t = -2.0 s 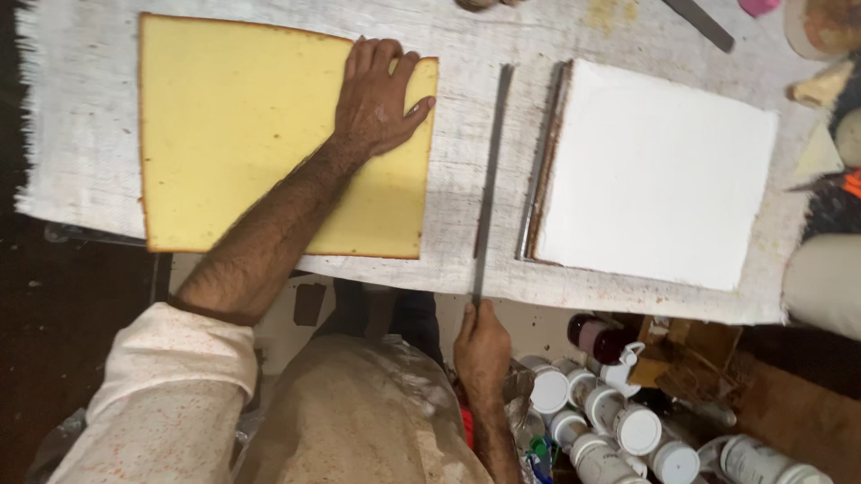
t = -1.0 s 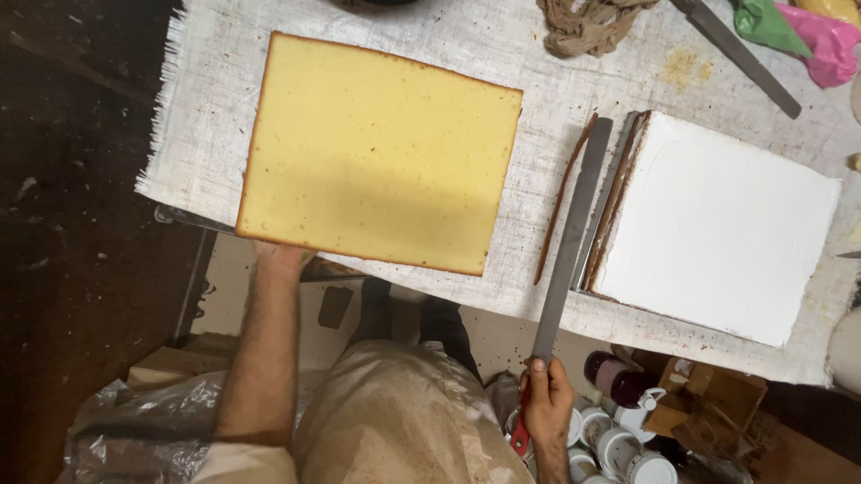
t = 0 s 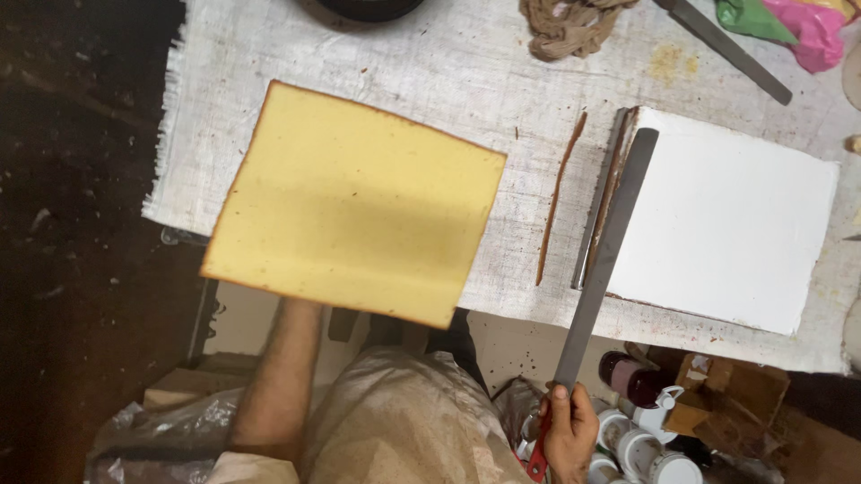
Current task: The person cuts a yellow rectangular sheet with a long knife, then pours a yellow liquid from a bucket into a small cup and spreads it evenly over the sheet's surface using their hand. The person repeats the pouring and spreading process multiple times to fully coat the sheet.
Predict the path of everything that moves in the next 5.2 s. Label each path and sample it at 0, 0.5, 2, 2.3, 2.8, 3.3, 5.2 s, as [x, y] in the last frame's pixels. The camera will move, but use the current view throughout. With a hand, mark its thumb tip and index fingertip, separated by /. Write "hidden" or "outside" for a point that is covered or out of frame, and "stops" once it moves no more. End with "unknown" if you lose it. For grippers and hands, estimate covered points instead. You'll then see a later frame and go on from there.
yellow rectangular sponge cake sheet: [357, 204] [406, 168] [391, 162] [389, 169] [396, 170] [395, 170] [349, 192]
long knife with red handle: [596, 296] [566, 280] [503, 212] [503, 217] [505, 230] [501, 248] [579, 233]
left hand: [292, 207]/[350, 200] [278, 59]/[352, 80] [503, 111]/[500, 77] [505, 138]/[502, 104] [504, 192]/[504, 156] [503, 189]/[507, 157] [278, 268]/[274, 258]
right hand: [561, 387]/[548, 389] [549, 384]/[548, 387] [508, 277]/[512, 283] [507, 288]/[511, 287] [502, 309]/[503, 311] [495, 325]/[501, 318] [546, 332]/[540, 350]

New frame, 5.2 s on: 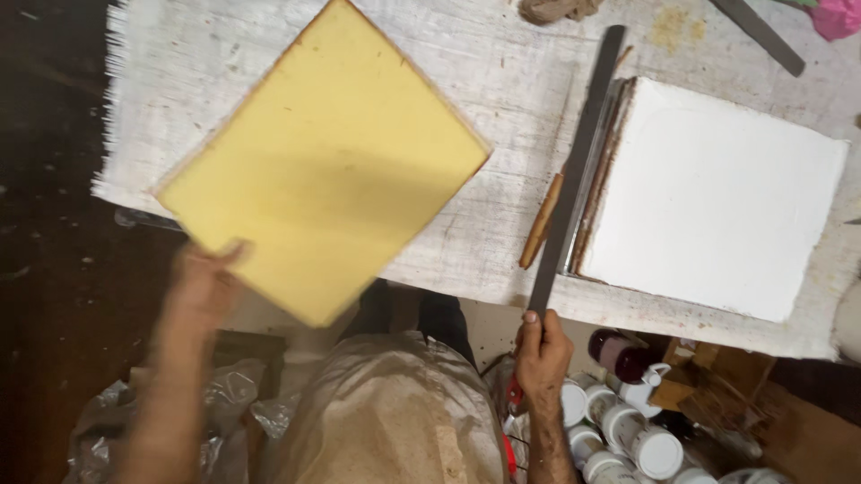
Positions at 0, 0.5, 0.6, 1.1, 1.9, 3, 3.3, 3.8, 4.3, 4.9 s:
yellow rectangular sponge cake sheet: [326, 164] [344, 150] [341, 153] [343, 144] [338, 141] [340, 134] [344, 135] [335, 148] [354, 149] [337, 181]
long knife with red handle: [568, 208] [504, 217] [495, 219] [483, 202] [480, 212] [474, 219] [476, 208] [527, 217] [573, 209] [607, 175]
thin brown cake crust strip: hidden hidden hidden hidden hidden [564, 185] [564, 185] [561, 187] [552, 167] [552, 167]
left hand: [250, 247]/[246, 236] [262, 116]/[244, 88] [272, 92]/[220, 52] [483, 145]/[487, 110] [482, 144]/[486, 105] [485, 143]/[487, 103] [490, 146]/[490, 107] [226, 195]/[172, 171] [267, 234]/[253, 211] [344, 274]/[338, 253]
right hand: [531, 312]/[525, 329] [491, 310]/[495, 323] [482, 305]/[486, 315] [469, 292]/[473, 302] [470, 302]/[474, 312] [463, 315]/[467, 322] [460, 308]/[464, 317] [503, 307]/[501, 314] [528, 307]/[518, 322] [546, 300]/[533, 314]

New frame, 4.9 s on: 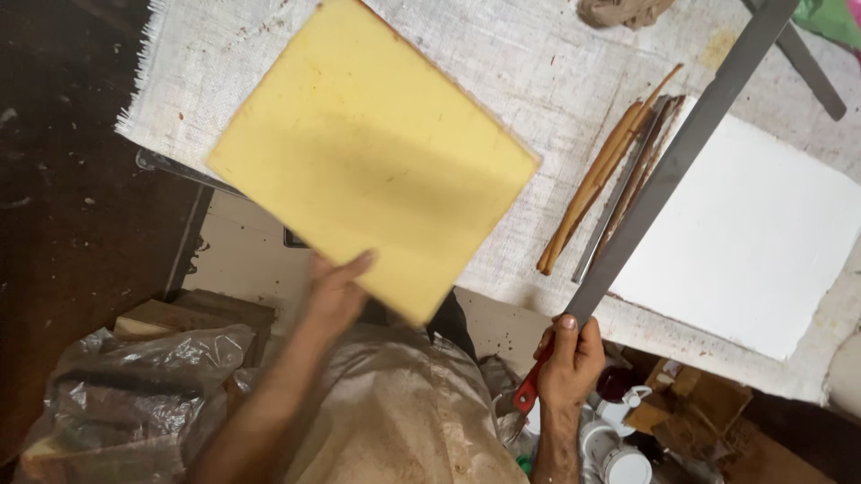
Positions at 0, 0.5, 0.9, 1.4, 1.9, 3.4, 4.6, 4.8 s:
yellow rectangular sponge cake sheet: [374, 161] [367, 131] [427, 121] [420, 117] [410, 118] [411, 126] [437, 108] [437, 108]
long knife with red handle: [655, 202] [556, 208] [545, 213] [552, 183] [531, 191] [517, 194] [591, 185] [585, 162]
left hand: [370, 257]/[365, 235] [307, 156]/[310, 117] [358, 110]/[329, 71] [554, 79]/[560, 32] [550, 73]/[560, 32] [517, 200]/[529, 162] [442, 176]/[430, 130] [341, 177]/[303, 138]
right hand: [571, 316]/[554, 327] [530, 311]/[520, 323] [509, 306]/[528, 290] [532, 252]/[543, 237] [504, 290]/[510, 287] [490, 301]/[497, 298] [527, 286]/[565, 283] [516, 253]/[553, 233]

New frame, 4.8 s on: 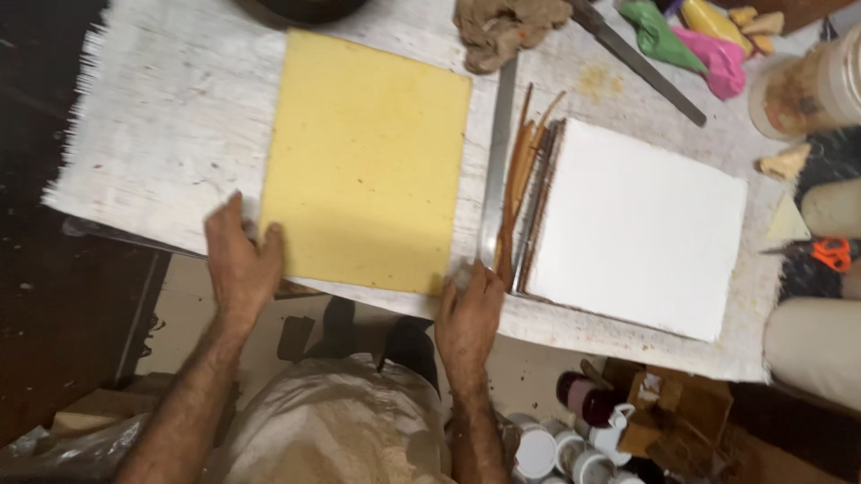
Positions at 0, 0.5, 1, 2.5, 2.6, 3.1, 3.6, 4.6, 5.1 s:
yellow rectangular sponge cake sheet: [367, 167] [375, 168] [327, 204] [252, 227] [254, 213] [297, 254] [625, 305] [657, 242] [635, 239]
left hand: [283, 230]/[248, 200] [261, 236]/[279, 224] [224, 217]/[290, 194] [236, 196]/[263, 187] [239, 197]/[260, 189] [224, 215]/[230, 205] [530, 264]/[536, 240] [581, 208]/[570, 200] [561, 236]/[539, 218]
right hand: [448, 281]/[478, 260] [427, 253]/[448, 250] [310, 304]/[306, 298] [371, 230]/[358, 218] [366, 229]/[359, 206] [408, 289]/[402, 242] [736, 362]/[723, 327] [747, 291]/[742, 263] [722, 295]/[737, 267]

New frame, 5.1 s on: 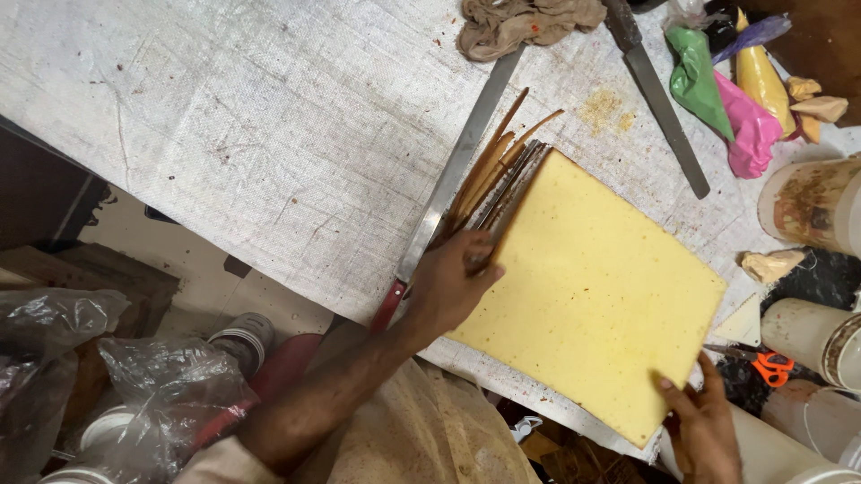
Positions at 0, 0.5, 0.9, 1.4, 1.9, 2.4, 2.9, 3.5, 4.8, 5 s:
yellow rectangular sponge cake sheet: [592, 293] [619, 310] [617, 302] [610, 317] [595, 304] [589, 303] [608, 308] [641, 348] stops
left hand: [500, 272]/[488, 240] [471, 309]/[461, 257] [512, 303]/[496, 238] [531, 298]/[502, 222] [495, 264]/[489, 212] [504, 268]/[496, 193] [533, 207]/[521, 166] [526, 342]/[479, 270] [634, 308]/[655, 256] [637, 299]/[656, 249]
right hand: [660, 382]/[690, 355] [706, 449]/[719, 432] [691, 429]/[703, 404] [686, 432]/[709, 414] [714, 420]/[727, 406] [524, 239]/[590, 210] [517, 235]/[565, 200] [730, 460]/[728, 432] [650, 285]/[683, 254] [649, 273]/[674, 240]

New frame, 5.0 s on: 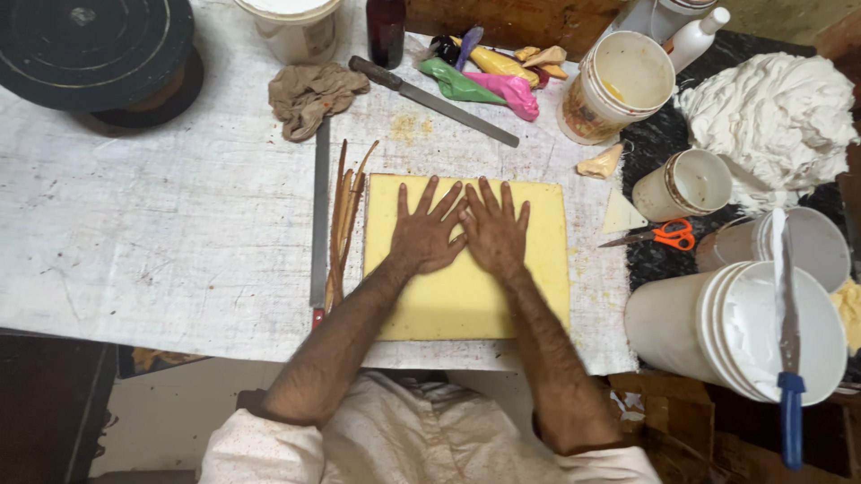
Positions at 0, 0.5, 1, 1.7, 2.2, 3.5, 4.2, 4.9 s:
long knife with red handle: [320, 223] [320, 223] [320, 223] [320, 223] [320, 223] [320, 223] [251, 241] [175, 238]
translucent bucket of orange-yellow syrup: [776, 246] [776, 246] [776, 246] [776, 246] [776, 246] hidden [389, 199] [286, 225]
left hand: [468, 236]/[464, 198] [445, 275]/[424, 222] [446, 286]/[421, 231] [544, 315]/[519, 269] [686, 308]/[660, 278] [701, 332]/[691, 300] [225, 311]/[214, 294] [241, 258]/[196, 223]
right hand: [460, 213]/[470, 186] [520, 278]/[540, 245] [616, 383]/[616, 372] [560, 402]/[591, 371] [674, 424]/[658, 428] outside/[860, 288] [413, 223]/[406, 212] [272, 232]/[259, 203]

